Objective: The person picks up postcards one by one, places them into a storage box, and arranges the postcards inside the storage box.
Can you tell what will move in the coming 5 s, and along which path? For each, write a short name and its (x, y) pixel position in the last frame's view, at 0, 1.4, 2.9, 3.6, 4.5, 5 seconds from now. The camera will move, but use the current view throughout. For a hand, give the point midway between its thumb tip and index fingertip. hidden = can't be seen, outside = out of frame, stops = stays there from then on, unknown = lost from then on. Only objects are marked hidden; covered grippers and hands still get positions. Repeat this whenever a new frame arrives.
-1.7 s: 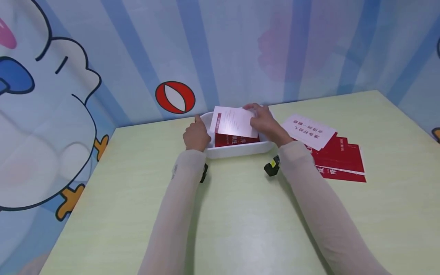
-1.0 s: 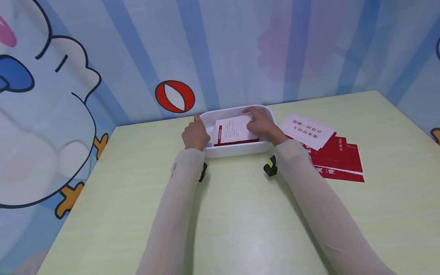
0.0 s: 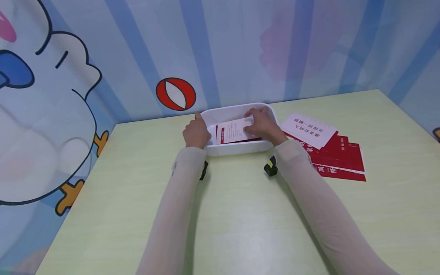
right hand: (243, 125) (242, 132) (242, 121) (244, 117) (252, 107) (267, 107)

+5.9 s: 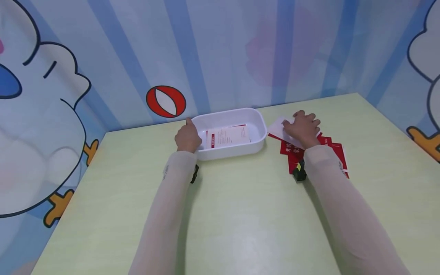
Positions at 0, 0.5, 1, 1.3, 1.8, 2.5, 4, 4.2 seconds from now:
white postcard with two lines of red text: (292, 132) (292, 132) (292, 132) (293, 132) (293, 133) (293, 131) (291, 122) (291, 122)
right hand: (285, 121) (292, 126) (295, 130) (296, 129) (298, 130) (301, 129) (299, 119) (298, 117)

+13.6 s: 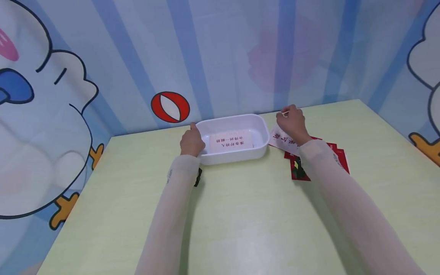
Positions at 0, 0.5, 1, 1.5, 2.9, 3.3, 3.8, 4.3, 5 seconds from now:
white postcard with four large red characters: (287, 140) (287, 140) (287, 140) (290, 141) (292, 140) (292, 139) (292, 138) (291, 134) (289, 129)
right hand: (276, 116) (280, 122) (282, 127) (284, 133) (286, 137) (287, 135) (286, 132) (286, 129) (289, 124)

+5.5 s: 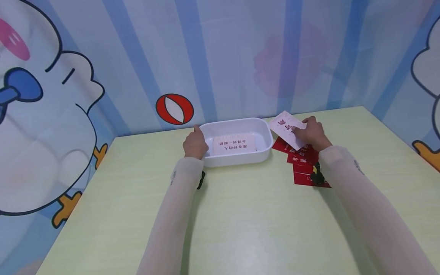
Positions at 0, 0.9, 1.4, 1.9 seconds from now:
white postcard with four large red characters: (290, 130) (283, 123) (272, 119) (266, 115)
right hand: (293, 127) (290, 121) (283, 120) (280, 114)

